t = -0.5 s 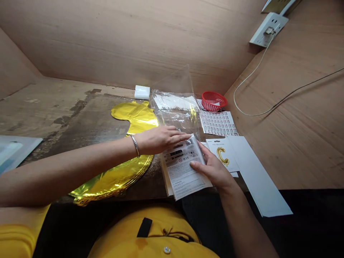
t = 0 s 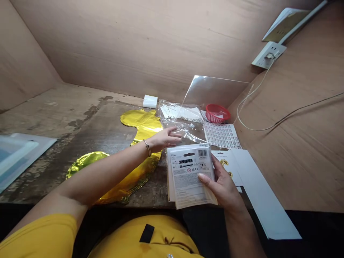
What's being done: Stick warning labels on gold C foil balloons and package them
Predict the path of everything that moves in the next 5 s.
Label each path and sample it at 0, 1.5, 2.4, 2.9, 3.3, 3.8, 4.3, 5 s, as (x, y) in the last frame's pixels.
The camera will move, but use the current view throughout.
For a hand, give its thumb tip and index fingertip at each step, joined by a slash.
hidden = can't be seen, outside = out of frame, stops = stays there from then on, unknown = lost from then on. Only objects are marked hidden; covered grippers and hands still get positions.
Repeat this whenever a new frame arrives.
stack of white printed balloon packets: (191, 176) (190, 184) (193, 185) (188, 186) (188, 187) (183, 180) (181, 180) (187, 166)
clear plastic bag: (203, 120) (186, 132) (186, 136) (184, 132) (184, 130) (183, 117) (173, 117) (184, 122)
left hand: (184, 140)/(181, 127) (169, 151)/(170, 151) (172, 150)/(172, 149) (165, 150)/(166, 149) (162, 158)/(166, 157) (173, 157)/(160, 146) (176, 168)/(172, 155) (183, 174)/(182, 160)
right hand: (202, 173)/(205, 152) (202, 179)/(200, 162) (205, 179)/(202, 162) (200, 178)/(197, 162) (198, 180)/(195, 164) (194, 179)/(198, 161) (191, 181)/(193, 162) (197, 181)/(206, 154)

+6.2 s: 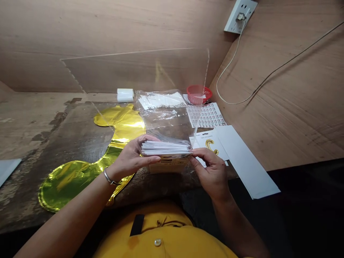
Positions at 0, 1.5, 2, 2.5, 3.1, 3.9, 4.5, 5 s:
stack of white printed balloon packets: (167, 153) (162, 150) (162, 186) (163, 188) (162, 180) (161, 182) (160, 182) (161, 185)
clear plastic bag: (153, 108) (149, 104) (155, 147) (153, 153) (154, 153) (156, 154) (155, 151) (151, 154)
left hand: (161, 159)/(159, 145) (161, 150)/(154, 137) (159, 167)/(154, 155) (159, 172)/(147, 157) (165, 159)/(163, 153) (154, 154)/(163, 151) (164, 148)/(164, 150) (161, 151)/(162, 152)
right hand: (191, 157)/(189, 155) (179, 149)/(182, 136) (175, 163)/(175, 143) (169, 169)/(176, 146) (165, 171)/(167, 156) (165, 175)/(171, 149) (166, 176)/(171, 155) (166, 175)/(164, 155)

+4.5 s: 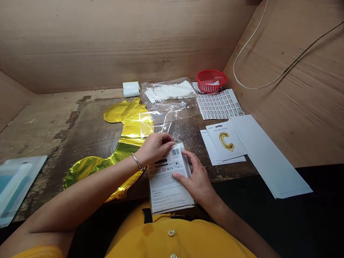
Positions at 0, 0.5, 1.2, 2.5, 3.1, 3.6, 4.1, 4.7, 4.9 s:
stack of white printed balloon packets: (170, 178) (171, 181) (171, 181) (172, 182) (171, 182) (171, 183) (170, 183) (169, 165) (173, 148)
clear plastic bag: (163, 147) (160, 150) (160, 149) (162, 148) (162, 149) (161, 149) (160, 151) (162, 126) (165, 120)
left hand: (173, 143)/(173, 146) (170, 146)/(171, 147) (162, 157)/(176, 143) (164, 154)/(164, 154) (172, 150)/(173, 151) (170, 145)/(170, 147) (171, 155)/(170, 156) (154, 157)/(152, 142) (166, 158)/(160, 142)
right hand: (176, 173)/(181, 151) (175, 171)/(173, 150) (176, 171)/(174, 151) (177, 172)/(174, 151) (177, 171)/(174, 151) (176, 171)/(174, 151) (175, 171)/(178, 151) (181, 166)/(197, 141) (182, 158)/(189, 141)

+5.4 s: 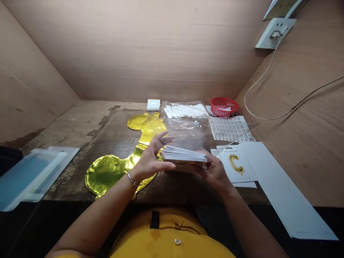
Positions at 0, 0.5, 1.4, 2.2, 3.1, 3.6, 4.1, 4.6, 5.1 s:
stack of white printed balloon packets: (184, 157) (184, 154) (184, 165) (180, 156) (178, 156) (177, 154) (176, 150) (179, 153) (179, 154)
clear plastic bag: (184, 143) (185, 141) (184, 157) (180, 157) (179, 156) (178, 155) (177, 154) (180, 158) (180, 158)
left hand: (178, 167)/(173, 138) (176, 165)/(177, 152) (177, 172)/(176, 160) (183, 204)/(187, 192) (187, 203)/(188, 186) (185, 200)/(188, 185) (185, 200)/(188, 185) (183, 192)/(184, 185) (178, 168)/(181, 162)
right hand: (191, 164)/(190, 153) (187, 168)/(186, 163) (195, 175)/(195, 167) (181, 171)/(178, 167) (192, 172)/(187, 160) (184, 167)/(177, 153) (181, 163)/(173, 153) (195, 170)/(193, 165) (191, 172)/(189, 166)

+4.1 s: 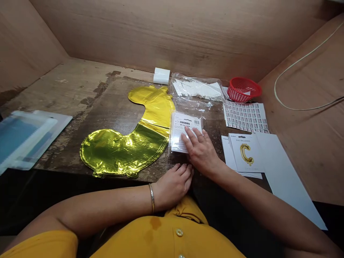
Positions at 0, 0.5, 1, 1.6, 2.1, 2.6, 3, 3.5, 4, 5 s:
stack of white printed balloon packets: (187, 133) (189, 136) (191, 137) (189, 135) (188, 136) (193, 137) (192, 136) (189, 135) stops
clear plastic bag: (187, 138) (190, 142) (191, 142) (188, 138) (188, 139) (193, 142) (192, 141) (188, 140) stops
left hand: (190, 184)/(194, 170) (190, 177)/(191, 169) (187, 152)/(191, 146) (190, 181)/(191, 165) (191, 184)/(192, 172) (187, 135)/(182, 119) (186, 144)/(188, 130) (188, 187)/(192, 176) (189, 187)/(194, 176) (192, 186)/(194, 179)
right hand: (190, 148)/(182, 136) (206, 156)/(204, 151) (202, 158)/(201, 152) (196, 151)/(194, 149) (192, 152)/(196, 134) unknown

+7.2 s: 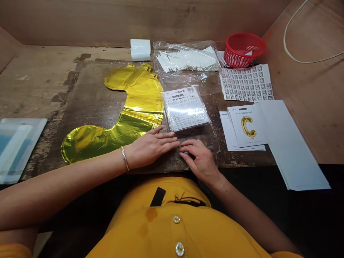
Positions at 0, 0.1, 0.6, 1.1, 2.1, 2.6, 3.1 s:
left hand: (167, 148)/(178, 144) (166, 149)/(174, 148) (165, 151)/(173, 148) (165, 151)/(172, 149) (172, 145)/(170, 146) (169, 149)/(171, 152) (170, 147)/(174, 149)
right hand: (183, 152)/(181, 151) (180, 155)/(179, 151) (179, 156)/(173, 151) (179, 158)/(174, 158) (185, 160)/(188, 165) unknown

